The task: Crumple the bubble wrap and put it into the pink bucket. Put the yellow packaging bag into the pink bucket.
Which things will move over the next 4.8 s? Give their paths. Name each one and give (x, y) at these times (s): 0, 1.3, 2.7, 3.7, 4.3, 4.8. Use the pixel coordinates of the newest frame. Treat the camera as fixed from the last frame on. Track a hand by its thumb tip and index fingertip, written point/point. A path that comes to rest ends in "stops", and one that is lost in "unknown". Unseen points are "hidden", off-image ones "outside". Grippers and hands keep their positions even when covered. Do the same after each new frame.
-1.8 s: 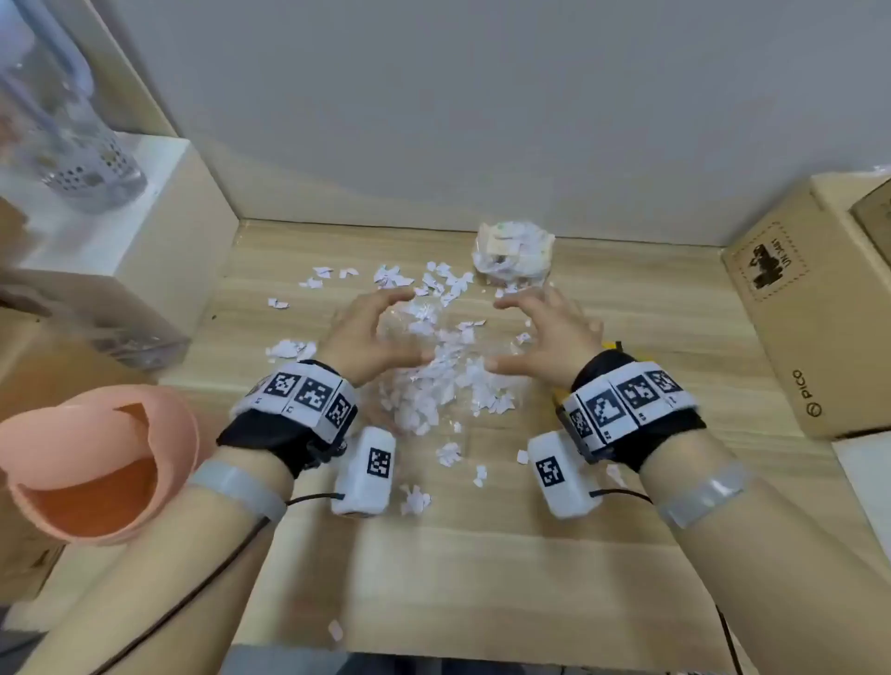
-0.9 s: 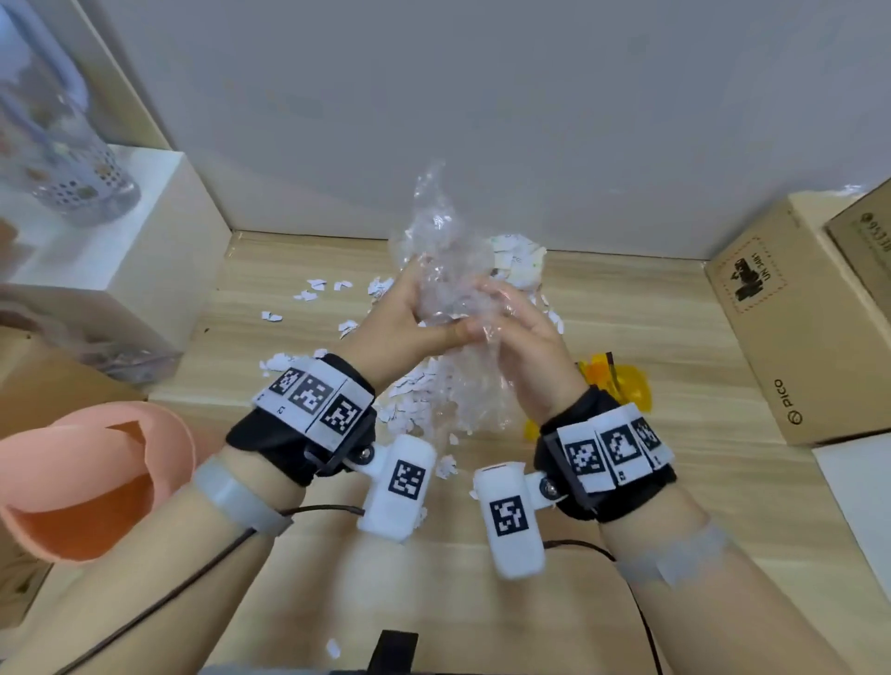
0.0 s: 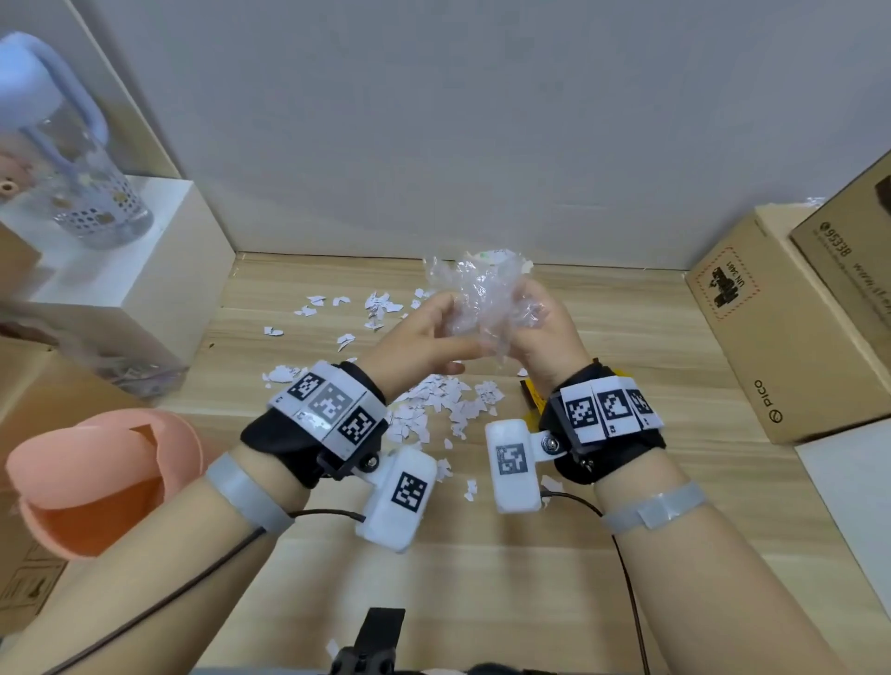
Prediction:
clear bubble wrap: (483, 295) (492, 374) (256, 373) hidden hidden (233, 405)
pink bucket with swing lid: (107, 477) (107, 477) (220, 414) (227, 409) (233, 414) (229, 420)
left hand: (497, 343)/(487, 318) (476, 359)/(461, 315) (206, 371)/(203, 313) (227, 378)/(209, 322) (222, 381)/(202, 329) (212, 382)/(177, 338)
right hand: (481, 334)/(490, 305) (478, 370)/(480, 367) (268, 390)/(276, 348) (224, 421)/(275, 419) (256, 448)/(251, 420) (326, 660)/(325, 601)

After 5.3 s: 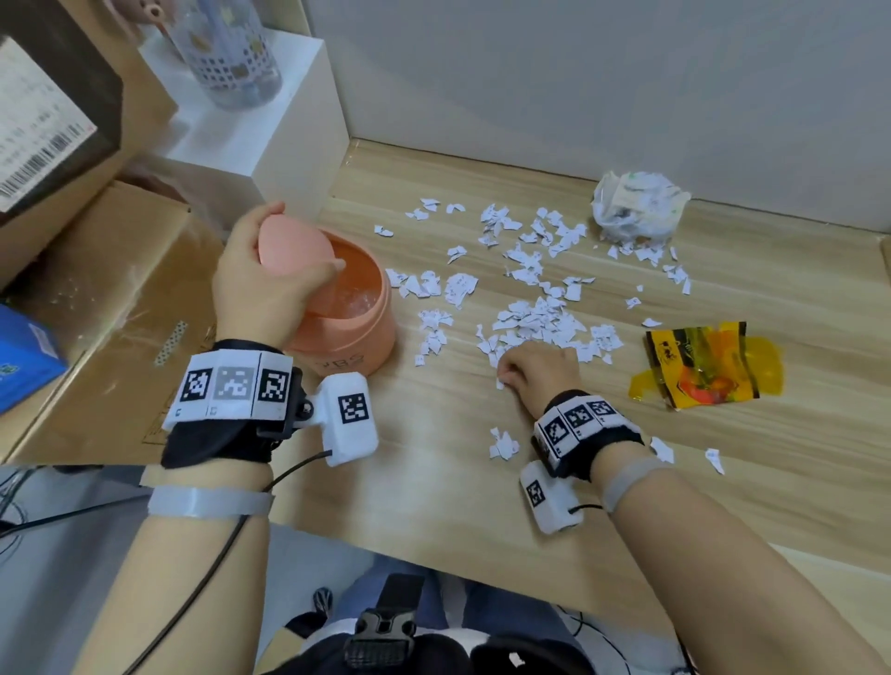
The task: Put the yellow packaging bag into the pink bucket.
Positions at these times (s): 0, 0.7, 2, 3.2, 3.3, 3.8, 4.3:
yellow packaging bag: (710, 365) (684, 344) (426, 230) (382, 299) (374, 272) hidden hidden
pink bucket with swing lid: (336, 306) (356, 287) (351, 297) (326, 297) (327, 296) (328, 290) (335, 278)
left hand: (336, 259)/(281, 199) (342, 245)/(298, 187) (374, 254)/(341, 191) (349, 254)/(330, 197) (350, 256)/(331, 197) (354, 249)/(333, 192) (363, 239)/(338, 180)
right hand: (503, 371)/(501, 380) (637, 372)/(648, 347) (444, 234)/(436, 203) (358, 273)/(363, 280) (330, 333)/(354, 325) (347, 344)/(358, 334) (351, 288)/(371, 300)

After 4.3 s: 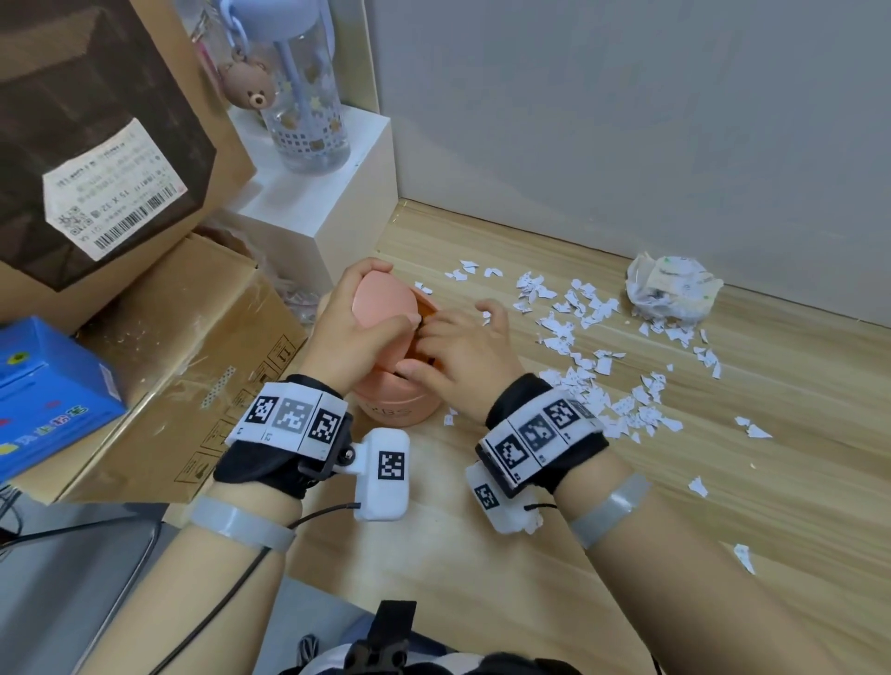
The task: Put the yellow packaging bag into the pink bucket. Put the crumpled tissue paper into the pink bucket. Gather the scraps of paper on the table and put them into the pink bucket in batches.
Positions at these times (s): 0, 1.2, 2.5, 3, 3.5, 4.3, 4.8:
crumpled white tissue paper: (671, 288) (635, 248) (419, 346) (361, 318) stops
pink bucket with swing lid: (394, 355) (436, 321) (400, 357) (346, 335) (351, 330) stops
white paper scraps: (601, 376) (601, 376) (601, 376) (580, 394) (587, 381) (582, 362) (606, 377)
left hand: (421, 317)/(403, 260) (446, 280)/(424, 231) (406, 325)/(374, 264) (349, 299)/(317, 238) (375, 261)/(334, 197) (511, 272)/(491, 242) (567, 330)/(574, 308)
right hand: (400, 356)/(414, 364) (637, 262)/(641, 226) (451, 393)/(437, 326) (452, 444)/(462, 388) (468, 408)/(485, 353) (635, 312)/(664, 287) (639, 365)/(638, 337)

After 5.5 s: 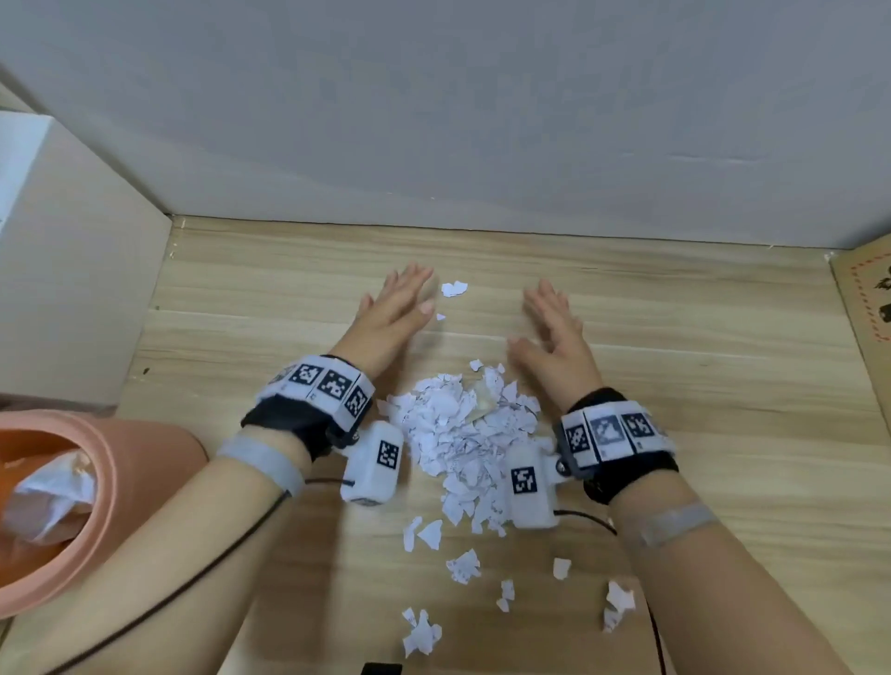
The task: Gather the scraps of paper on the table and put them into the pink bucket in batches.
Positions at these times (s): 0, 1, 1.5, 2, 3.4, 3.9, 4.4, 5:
pink bucket with swing lid: (77, 501) (77, 501) (77, 501) (77, 501) (83, 518) (304, 463) (311, 483) (314, 481)
white paper scraps: (464, 438) (478, 514) (497, 543) (489, 580) (429, 624) (429, 624) (429, 624) (449, 533)
left hand: (432, 299)/(430, 263) (407, 439)/(390, 395) (346, 534)/(333, 460) (398, 529)/(416, 501) outside (259, 541)/(264, 390) (260, 521)/(253, 384) (257, 519)/(253, 386)
right hand: (508, 333)/(523, 283) (623, 486)/(652, 439) (639, 543)/(680, 509) (559, 553)/(562, 523) (123, 587)/(75, 482) (274, 595)/(258, 476) (344, 518)/(330, 480) (477, 517)/(451, 484)

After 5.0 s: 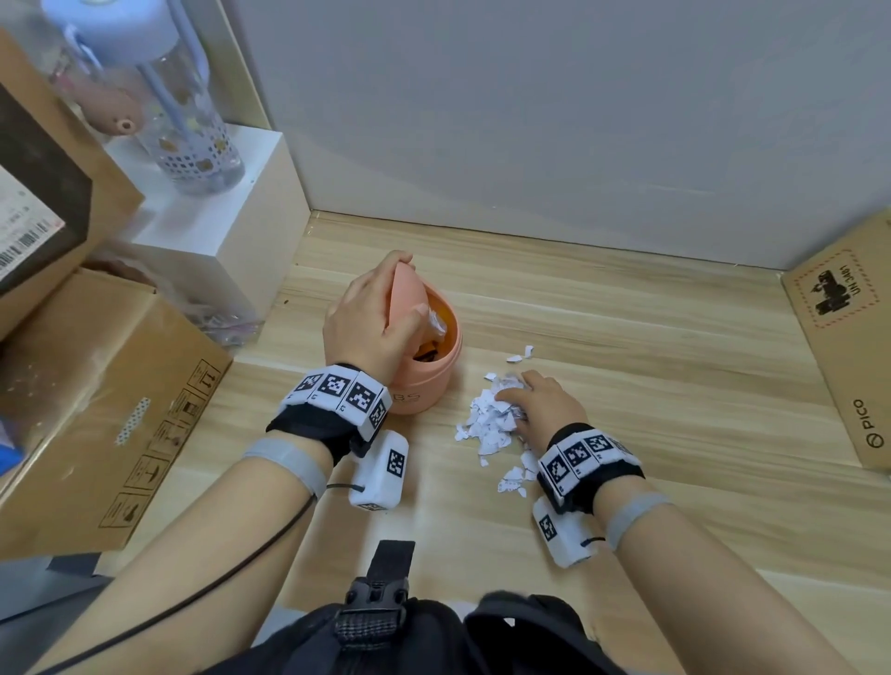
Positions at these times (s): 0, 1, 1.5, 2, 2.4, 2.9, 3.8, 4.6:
white paper scraps: (497, 418) (522, 471) (439, 325) (486, 417) (486, 417) (486, 417) (492, 431) (425, 300)
left hand: (422, 306)/(414, 256) (403, 307)/(403, 255) stops
right hand: (516, 416)/(497, 396) (417, 346)/(417, 318) (428, 353)/(415, 311) (445, 344)/(447, 296) (393, 410)/(427, 377) (459, 361)/(445, 311) (511, 444)/(486, 425) (426, 313)/(432, 309)

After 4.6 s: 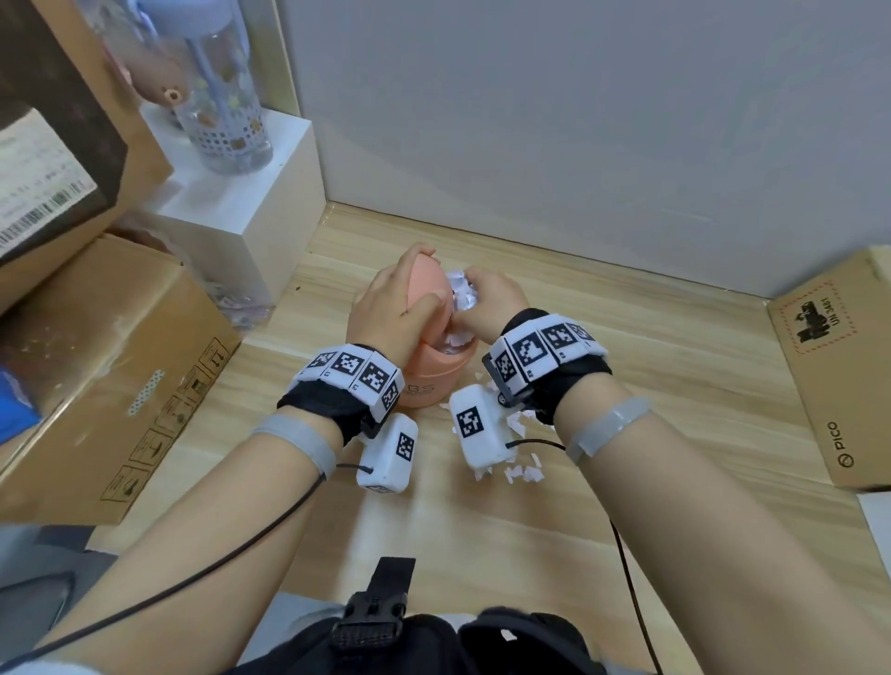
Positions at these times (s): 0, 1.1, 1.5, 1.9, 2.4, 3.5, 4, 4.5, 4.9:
white paper scraps: (461, 292) (498, 425) (498, 425) (498, 425) (495, 415) (470, 288) (470, 421) stops
right hand: (449, 308)/(456, 304) (420, 389)/(432, 365) (447, 374)/(443, 354) (517, 336)/(520, 307) (461, 445)/(460, 375) (455, 301)/(450, 285) (465, 323)/(452, 306) (416, 376)/(444, 369) (551, 407)/(567, 355)

